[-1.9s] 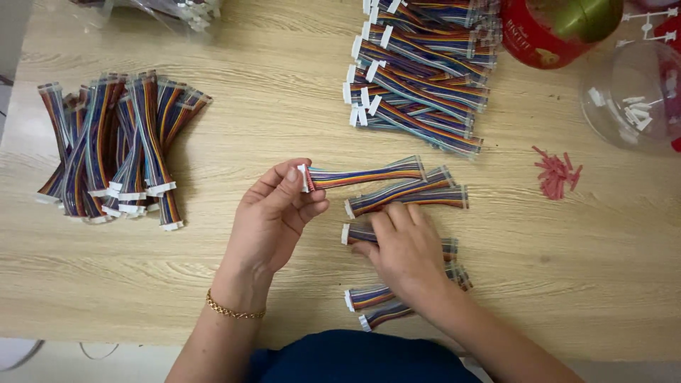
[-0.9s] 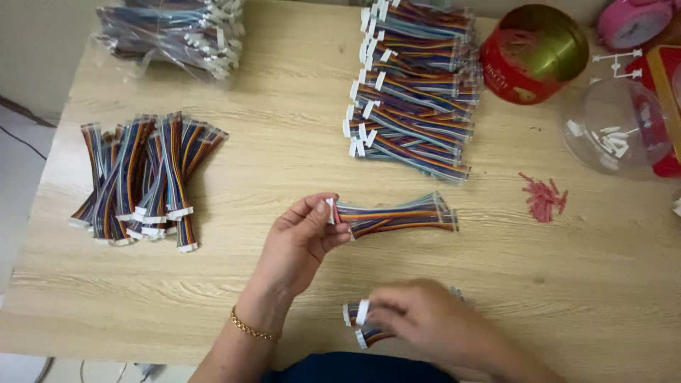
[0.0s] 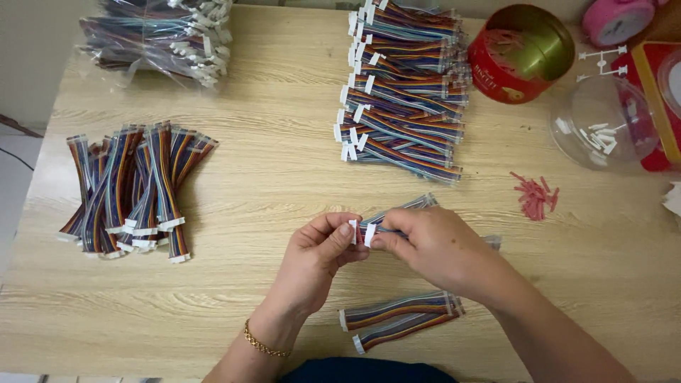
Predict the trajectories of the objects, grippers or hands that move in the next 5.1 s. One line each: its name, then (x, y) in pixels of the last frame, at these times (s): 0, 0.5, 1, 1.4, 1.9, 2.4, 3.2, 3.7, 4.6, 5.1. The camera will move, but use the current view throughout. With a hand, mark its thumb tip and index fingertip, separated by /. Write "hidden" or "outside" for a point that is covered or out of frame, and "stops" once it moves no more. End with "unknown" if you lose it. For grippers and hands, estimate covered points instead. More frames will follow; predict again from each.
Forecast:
rainbow ribbon cable with white connector: (392, 216) (393, 216) (395, 214) (395, 215) (397, 216) (398, 216) (396, 216) (403, 282) stops
rainbow ribbon cable with white connector: (432, 239) (437, 240) (435, 246) (436, 245) (435, 247) (435, 250) (443, 247) (475, 236) (567, 204) (547, 177)
left hand: (347, 226)/(357, 221) (348, 225)/(359, 222) (352, 228)/(364, 224) (355, 230)/(365, 228) (356, 232)/(367, 232) (361, 235)/(369, 237) (353, 226)/(365, 224) (338, 265)/(331, 256) (344, 227)/(343, 208) (340, 220)/(346, 206)
right hand: (377, 241)/(389, 238) (387, 240)/(383, 247) (379, 246)/(390, 246) (379, 245)/(384, 244) (376, 245)/(390, 248) (380, 248)/(394, 251) (388, 241)/(394, 242) (440, 243)/(443, 226) (518, 171)/(528, 178) (540, 169)/(531, 163)

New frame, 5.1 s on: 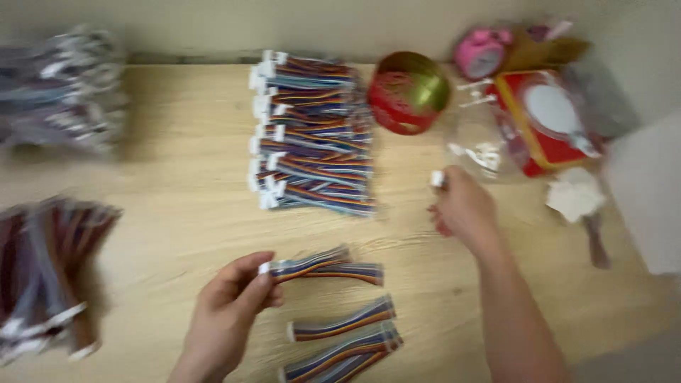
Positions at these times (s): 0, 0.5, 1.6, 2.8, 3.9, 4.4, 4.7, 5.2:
rainbow ribbon cable with white connector: (451, 198) (386, 277) (424, 296) (423, 274) (408, 279) (414, 258) (425, 258) (460, 246)
rainbow ribbon cable with white connector: (306, 263) (307, 263) (319, 304) stops
rainbow ribbon cable with white connector: (328, 271) (318, 275) (330, 322) stops
rainbow ribbon cable with white connector: (326, 199) (326, 199) (326, 199) (322, 195) (323, 255) (346, 248) (348, 245) (371, 231)
small red plastic strip: hidden hidden hidden (395, 258) (393, 218) (404, 210) (418, 209) (455, 199)
left hand: (264, 275)/(271, 258) (267, 269)/(278, 256) (270, 298)/(263, 284) (282, 194)/(275, 186) (259, 284)/(246, 285) (278, 268)/(286, 249) (283, 267)/(292, 264) (294, 247)/(309, 241)
right hand: (444, 192)/(436, 187) (346, 277)/(335, 274) (402, 279)/(399, 273) (394, 271)/(394, 246) (393, 229)/(390, 214) (396, 225)/(405, 202) (408, 227)/(422, 201) (444, 216)/(459, 190)

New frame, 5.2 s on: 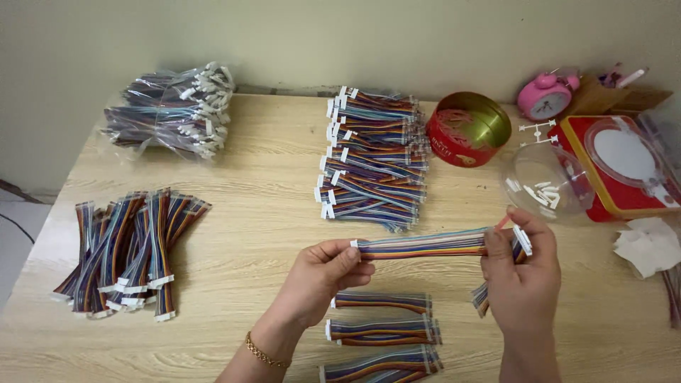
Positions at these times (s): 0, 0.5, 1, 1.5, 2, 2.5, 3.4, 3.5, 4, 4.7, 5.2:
rainbow ribbon cable with white connector: (507, 266) (409, 285) (395, 280) (395, 277) (397, 275) (393, 278) (396, 277) (396, 276) (395, 286) (402, 283) (404, 287)
small red plastic strip: (503, 221) (378, 262) (364, 256) (365, 258) (365, 259) (363, 259) hidden hidden hidden hidden hidden
left hand: (353, 249)/(365, 247) (348, 247)/(358, 251) (358, 258)/(369, 253) (358, 256)/(368, 260) (353, 252)/(363, 257) (352, 253)/(360, 261) (352, 251)/(359, 260) (354, 252)/(363, 257) (364, 262)/(369, 258) (363, 258)/(370, 259) (358, 264)/(367, 261)
right hand: (492, 235)/(508, 215) (387, 272)/(380, 243) (385, 274)/(363, 240) (367, 271)/(361, 246) (369, 276)/(366, 245) (373, 279)/(363, 246) (370, 274)/(362, 247) (375, 276)/(364, 245) (387, 286)/(367, 246) (372, 278)/(362, 250) (372, 280)/(363, 253)

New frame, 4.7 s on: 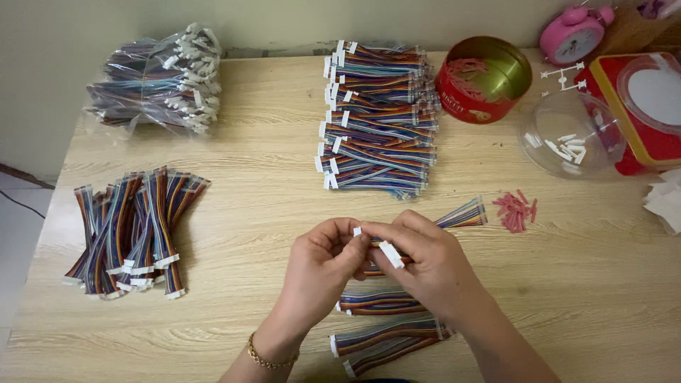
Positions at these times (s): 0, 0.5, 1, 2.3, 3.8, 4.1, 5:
rainbow ribbon cable with white connector: (406, 260) (409, 264) (409, 255) (410, 261) (439, 241) (437, 243) (435, 251)
rainbow ribbon cable with white connector: (424, 224) (423, 227) (429, 223) (435, 226) (411, 220) (408, 224) (406, 245)
small red plastic strip: hidden hidden (369, 237) hidden (359, 243) (360, 247) (370, 249)
left hand: (364, 234)/(372, 235) (359, 241)/(369, 236) (361, 238)/(372, 230) (372, 241)/(379, 234) (355, 248)/(365, 240) (356, 251)/(365, 246) (362, 243)/(373, 244)
right hand: (374, 255)/(362, 226) (374, 258)/(362, 230) (378, 252)/(368, 225) (384, 258)/(371, 229) (369, 250)/(388, 248) (372, 253)/(390, 254) (381, 254)/(402, 258)

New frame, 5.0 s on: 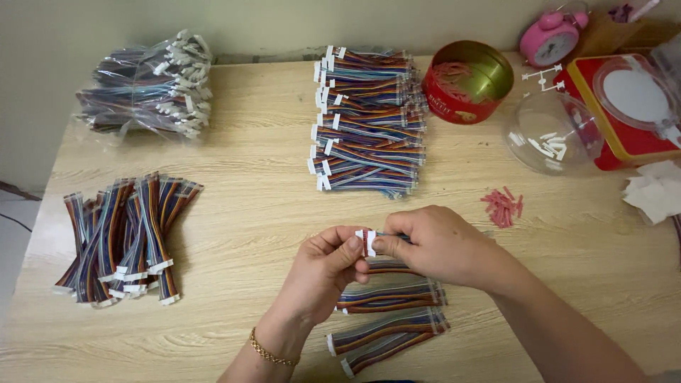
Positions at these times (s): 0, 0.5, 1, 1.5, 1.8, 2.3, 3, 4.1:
rainbow ribbon cable with white connector: (428, 243) (429, 246) (429, 247) (433, 239) (419, 252) (491, 225) (528, 227) (453, 253)
rainbow ribbon cable with white connector: (399, 240) (400, 246) (400, 249) (401, 239) (396, 258) (378, 270) stops
rainbow ribbon cable with white connector: hidden hidden hidden hidden hidden hidden (374, 158) (356, 198)
left hand: (357, 237)/(368, 238) (360, 243)/(369, 242) (362, 249)/(369, 249) (353, 232)/(365, 230) (354, 250)/(362, 246) (316, 164)/(327, 146) (336, 149)/(336, 146) (315, 208)/(306, 199)
right hand: (376, 246)/(396, 251) (376, 250)/(394, 254) (376, 254)/(388, 255) (379, 240)/(398, 248) (370, 257)/(385, 260) (466, 220)/(467, 209) (481, 213)/(490, 198) (430, 228)/(418, 222)

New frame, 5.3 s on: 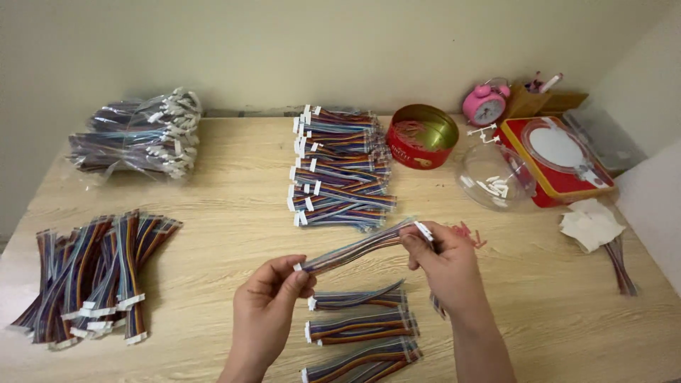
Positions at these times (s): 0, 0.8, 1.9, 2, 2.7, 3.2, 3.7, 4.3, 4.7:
rainbow ribbon cable with white connector: (432, 266) (404, 289) (379, 291) (378, 292) (379, 290) (398, 294) (394, 295) (399, 294) (401, 297)
rainbow ribbon cable with white connector: (356, 249) (379, 246) (382, 266) (380, 267) (379, 270) (388, 268) (387, 267) (388, 266) (393, 265)
left hand: (300, 274)/(302, 260) (315, 256)/(321, 246) (334, 274)/(328, 253) (334, 274)/(328, 254) (328, 272)/(322, 250) (333, 274)/(335, 262) stops
right hand: (406, 237)/(401, 234) (374, 279)/(373, 254) (353, 291)/(340, 258) (351, 296)/(336, 261) (342, 295)/(337, 259) (352, 303)/(340, 262) (352, 303)/(341, 266) stops

